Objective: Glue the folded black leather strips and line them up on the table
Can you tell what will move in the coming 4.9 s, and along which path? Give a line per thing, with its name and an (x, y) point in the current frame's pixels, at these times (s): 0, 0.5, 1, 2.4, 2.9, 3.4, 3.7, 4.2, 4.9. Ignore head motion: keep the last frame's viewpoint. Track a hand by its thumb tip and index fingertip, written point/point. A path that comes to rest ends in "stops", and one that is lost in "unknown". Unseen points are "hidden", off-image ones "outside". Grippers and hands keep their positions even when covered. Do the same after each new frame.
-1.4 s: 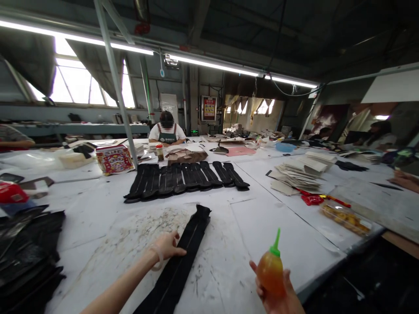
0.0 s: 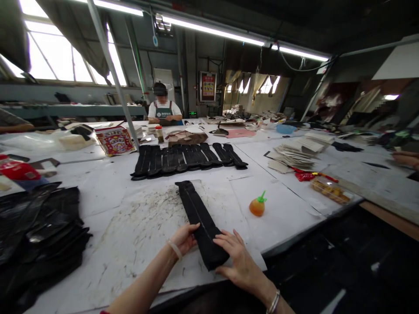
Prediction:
black leather zipper strip: (200, 224) (201, 219) (201, 215) (197, 221) (199, 224) (198, 220) stops
left hand: (201, 225)/(202, 223) (203, 220)/(209, 228) (210, 229)/(208, 223) (209, 236)/(209, 230) (208, 239)/(206, 231) (207, 237)/(205, 228) (208, 237)/(206, 230) (207, 235)/(203, 224) (209, 241)/(209, 234)
right hand: (220, 268)/(213, 242) (220, 233)/(221, 242) (227, 240)/(238, 235) (209, 231)/(211, 222) unknown

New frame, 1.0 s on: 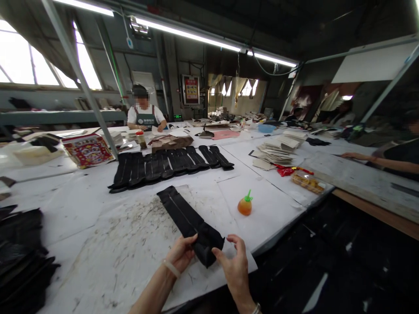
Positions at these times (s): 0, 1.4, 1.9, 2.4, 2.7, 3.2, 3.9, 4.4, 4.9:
glue bottle with green nozzle: (245, 206) (245, 206) (245, 206) (245, 206) (245, 206) (245, 206) (245, 206) (250, 202) (235, 205)
black leather zipper strip: (189, 222) (184, 230) (187, 232) (186, 229) (186, 228) (188, 229) (186, 229) (187, 233) (186, 237)
left hand: (199, 236)/(196, 230) (198, 245)/(197, 237) (197, 248)/(195, 239) (195, 245)/(193, 236) (197, 245)/(195, 237) (195, 243)/(191, 232) (198, 250)/(198, 242) (193, 237)/(197, 231) (193, 236)/(199, 231)
right hand: (216, 246)/(227, 238) (197, 239)/(199, 229) unknown

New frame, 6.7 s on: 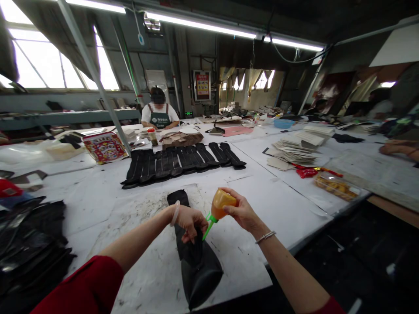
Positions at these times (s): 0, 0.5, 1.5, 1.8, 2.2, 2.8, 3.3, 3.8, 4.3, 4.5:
glue bottle with green nozzle: (223, 203) (229, 205) (246, 215) (256, 212) (267, 206) (274, 206) (282, 206) (280, 208) (273, 205) (274, 200)
black leather zipper strip: (192, 247) (192, 245) (195, 239) (197, 231) (201, 216) (203, 212) (206, 208) (205, 201) (188, 167) (169, 193)
left hand: (195, 247)/(201, 240) (193, 243)/(200, 236) (194, 235)/(198, 226) (197, 225)/(200, 218) (202, 209)/(203, 205) (204, 206)/(205, 201) (206, 200)/(208, 197) (206, 194)/(207, 191) (193, 156)/(189, 156) (190, 171)/(183, 170)
right hand: (223, 209)/(220, 190) (231, 209)/(227, 193) (250, 215)/(241, 204) (263, 212)/(253, 207) (272, 206)/(264, 200) (281, 206)/(272, 198) (290, 208)/(283, 194) (286, 210)/(280, 195) (281, 205)/(270, 198) (283, 200)/(274, 193)

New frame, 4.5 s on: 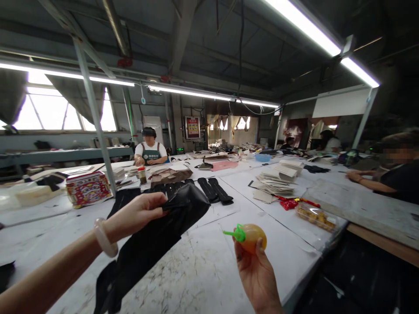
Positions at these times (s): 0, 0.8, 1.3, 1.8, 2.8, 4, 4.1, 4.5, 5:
glue bottle with green nozzle: (251, 238) (244, 221) (241, 224) (232, 229) (238, 264) (242, 272) stops
black leather zipper strip: (151, 240) (166, 251) (166, 254) (163, 260) (158, 272) (165, 311) (166, 310) (174, 298) (136, 287)
left hand: (172, 215)/(166, 214) (181, 228)/(177, 225) (182, 230)/(179, 227) (181, 231)/(176, 229) (174, 224)/(171, 222) (166, 300)/(160, 285) (167, 296)/(162, 284) (176, 298)/(166, 284) (130, 284)/(121, 273)
right hand: (257, 237)/(252, 231) (247, 219)/(246, 214) (242, 223)/(249, 212) (232, 231)/(241, 214) (247, 257)/(234, 259) (245, 280)/(253, 270) (241, 285)/(247, 281) outside/(175, 301) outside/(143, 281)

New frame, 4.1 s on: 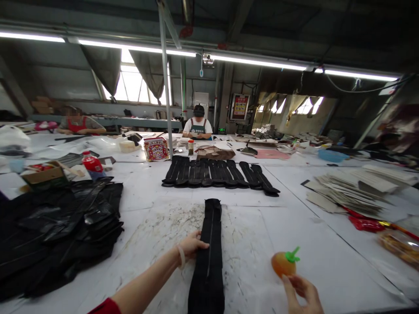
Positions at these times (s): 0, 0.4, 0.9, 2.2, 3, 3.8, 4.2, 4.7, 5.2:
black leather zipper strip: (209, 255) (218, 250) (195, 230) (156, 183) (156, 174) stops
black leather zipper strip: hidden hidden hidden (79, 206) (79, 206) (79, 206) (67, 195) (161, 200) (199, 246)
left hand: (212, 246)/(207, 235) (219, 251)/(210, 237) (188, 225)/(181, 215) (136, 256)/(141, 234) (135, 247)/(141, 238) (85, 217)/(71, 215) (53, 211)/(51, 216) (143, 222)/(145, 215) (191, 266)/(195, 257)
right hand: (283, 274)/(289, 273) (212, 271)/(218, 253) (192, 248)/(196, 227) (145, 184)/(149, 182) (150, 169)/(152, 169) (178, 251)/(178, 238) (198, 258)/(199, 241) (207, 257)/(205, 233) (213, 292)/(219, 258)

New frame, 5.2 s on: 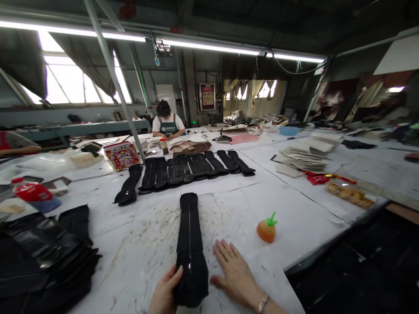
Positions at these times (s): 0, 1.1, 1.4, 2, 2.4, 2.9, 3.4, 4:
black leather zipper strip: (191, 244) (202, 232) (203, 233) (209, 230) (206, 232) (205, 236) (205, 239) (204, 240)
left hand: (185, 267)/(188, 256) (206, 247)/(216, 250) (215, 253)/(218, 249) (225, 249)/(229, 244) (223, 253)/(224, 248) (216, 253)/(219, 252) (217, 256)/(210, 272) (216, 265)/(221, 247)
right hand: (212, 281)/(212, 248) (220, 255)/(217, 258) (224, 252)/(222, 253) (235, 258)/(243, 252) (234, 264)/(222, 256) (218, 254)/(221, 250) (216, 258)/(221, 249) (217, 251)/(225, 254)

